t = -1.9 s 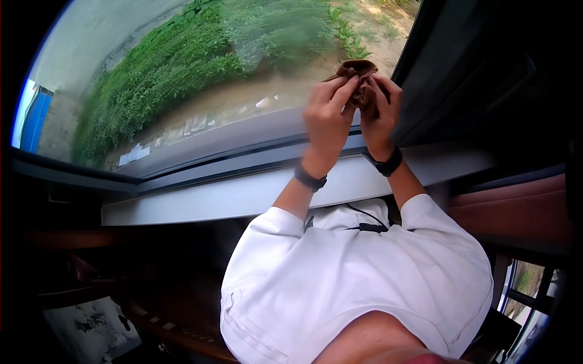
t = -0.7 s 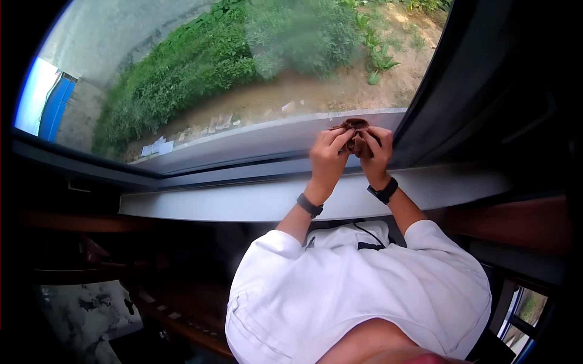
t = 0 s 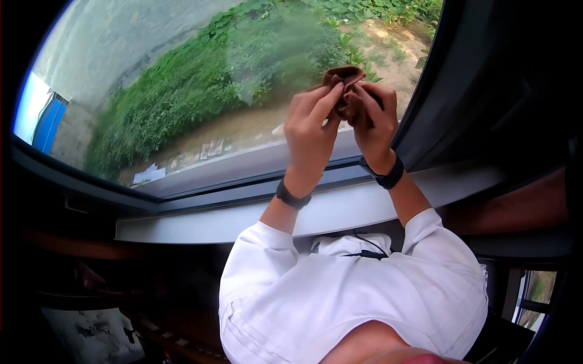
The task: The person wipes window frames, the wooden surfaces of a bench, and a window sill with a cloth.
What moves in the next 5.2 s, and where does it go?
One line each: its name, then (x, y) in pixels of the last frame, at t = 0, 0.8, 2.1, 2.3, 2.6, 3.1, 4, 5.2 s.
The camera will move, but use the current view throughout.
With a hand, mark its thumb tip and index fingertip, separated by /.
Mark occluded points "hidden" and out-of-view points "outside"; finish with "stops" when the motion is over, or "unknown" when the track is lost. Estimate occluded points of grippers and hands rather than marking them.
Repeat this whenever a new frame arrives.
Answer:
brown cloth: (349, 91) (368, 140) (328, 176) (335, 176) (378, 167) (329, 177) (226, 151) (206, 169)
left hand: (335, 110)/(339, 85) (358, 150)/(364, 134) (321, 180)/(323, 175) (328, 181)/(329, 177) (372, 171)/(375, 166) (328, 184)/(326, 180) (217, 163)/(210, 150) (202, 176)/(197, 166)
right hand: (352, 105)/(353, 83) (368, 142)/(370, 133) (335, 178)/(328, 169) (345, 181)/(337, 171) (383, 176)/(379, 163) (339, 181)/(332, 171) (236, 156)/(228, 148) (213, 172)/(204, 163)

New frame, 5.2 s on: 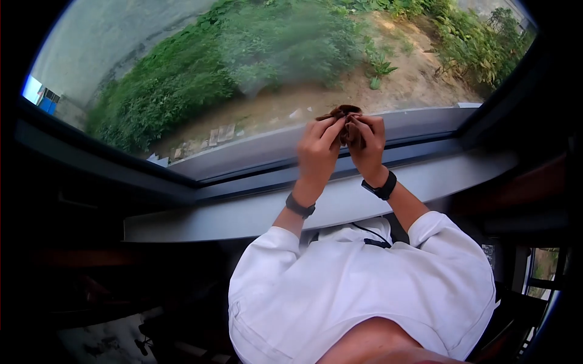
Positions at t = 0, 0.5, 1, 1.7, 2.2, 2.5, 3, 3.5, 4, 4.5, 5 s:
brown cloth: (348, 123) (404, 66) (341, 117) (332, 120) (314, 167) (347, 159) (339, 162) (355, 158) (390, 153) (328, 168) (285, 137)
left hand: (337, 133)/(344, 117) (386, 78)/(398, 58) (328, 130)/(335, 112) (316, 128)/(324, 113) (308, 172)/(308, 164) (341, 163)/(341, 154) (333, 169)/(333, 161) (350, 163)/(349, 157) (385, 157)/(385, 149) (326, 175)/(325, 168) (277, 150)/(278, 130)
right hand: (347, 129)/(349, 115) (392, 77)/(401, 63) (339, 124)/(341, 110) (333, 125)/(332, 112) (322, 172)/(318, 163) (355, 166)/(351, 155) (347, 170)/(342, 161) (363, 165)/(359, 156) (395, 159)/(393, 150) (337, 175)/(335, 167) (294, 151)/(289, 127)

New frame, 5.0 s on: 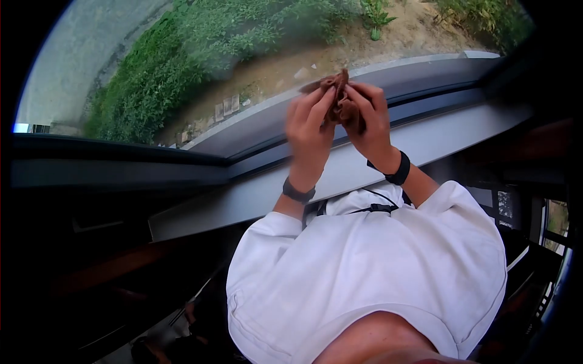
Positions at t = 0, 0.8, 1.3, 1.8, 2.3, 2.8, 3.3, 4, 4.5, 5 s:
brown cloth: (340, 96) (197, 113) (245, 123) (262, 150) (303, 133) (264, 176) (314, 160) (312, 162) (325, 182) (365, 147)
left hand: (330, 110)/(334, 89) (199, 122)/(188, 109) (239, 129)/(235, 120) (261, 157)/(260, 151) (298, 141)/(298, 133) (261, 185)/(259, 180) (312, 169)/(309, 162) (312, 169)/(307, 164) (324, 190)/(320, 186) (365, 156)/(361, 150)
right hand: (347, 110)/(346, 85) (213, 116)/(198, 107) (253, 125)/(246, 118) (273, 155)/(263, 148) (314, 139)/(305, 131) (272, 181)/(271, 179) (325, 168)/(319, 161) (320, 167)/(316, 163) (334, 188)/(330, 185) (376, 153)/(371, 150)

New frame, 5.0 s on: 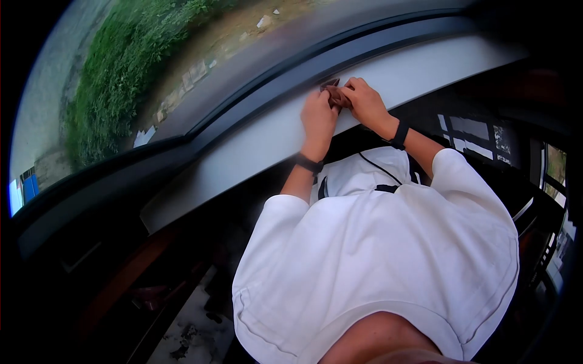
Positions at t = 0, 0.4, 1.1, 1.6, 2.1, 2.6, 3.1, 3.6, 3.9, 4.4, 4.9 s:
brown cloth: (335, 95) (371, 111) (399, 100) (407, 72) (381, 89) (430, 80) (453, 52) (454, 62) (468, 52) (443, 64) (445, 80)
left hand: (337, 105)/(331, 99) (373, 122)/(367, 116) (399, 111)/(393, 105) (407, 82)/(402, 74) (382, 100)/(375, 94) (427, 90)/(424, 83) (453, 60)/(450, 54) (454, 71)/(451, 66) (468, 58)/(466, 53) (444, 71)/(441, 68) (446, 89)/(442, 83)
right hand: (349, 100)/(343, 97) (386, 115)/(382, 112) (411, 105)/(407, 100) (416, 81)/(413, 73) (394, 98)/(389, 91) (440, 88)/(437, 81) (461, 60)/(458, 54) (464, 69)/(462, 64) (474, 62)/(471, 54) (452, 71)/(449, 66) (454, 86)/(451, 81)

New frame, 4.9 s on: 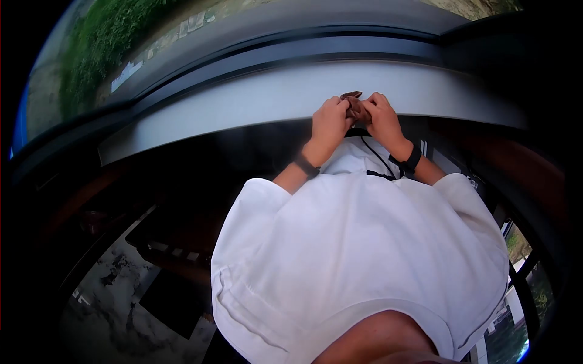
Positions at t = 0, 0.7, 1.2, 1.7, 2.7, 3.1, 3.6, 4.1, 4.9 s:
brown cloth: (355, 107) (372, 95) (435, 88) (449, 108) (430, 265) (400, 282) (412, 280) (435, 184) (452, 15)
left hand: (352, 117)/(349, 109) (368, 104)/(364, 97) (435, 97)/(431, 90) (451, 118)/(447, 109) (439, 260)/(431, 268) (404, 280)/(395, 284) (418, 281)/(411, 282) (439, 193)/(432, 188) (438, 20)/(450, 3)
right hand: (367, 117)/(362, 110) (383, 106)/(378, 97) (442, 97)/(439, 89) (456, 111)/(452, 105) (437, 256)/(431, 266) (407, 277)/(401, 282) (419, 276)/(414, 278) (441, 179)/(437, 184) (456, 23)/(464, 9)

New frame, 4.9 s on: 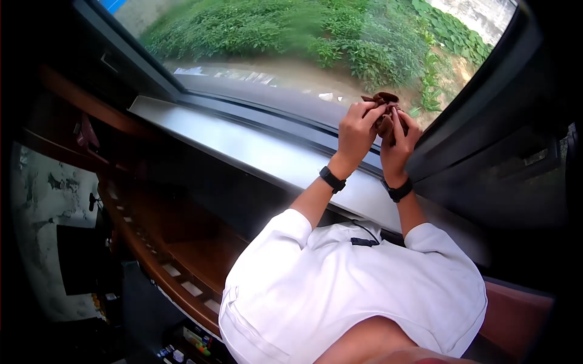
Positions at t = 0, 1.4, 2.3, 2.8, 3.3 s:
brown cloth: (385, 115) (292, 125) (292, 140) (350, 175) (315, 184)
left hand: (377, 120)/(383, 104) (285, 127)/(289, 122) (286, 144)/(287, 139) (342, 178)/(342, 174) (305, 189)/(306, 184)
right hand: (391, 123)/(393, 109) (298, 134)/(295, 123) (301, 148)/(296, 135) (352, 183)/(353, 173) (318, 194)/(319, 182)

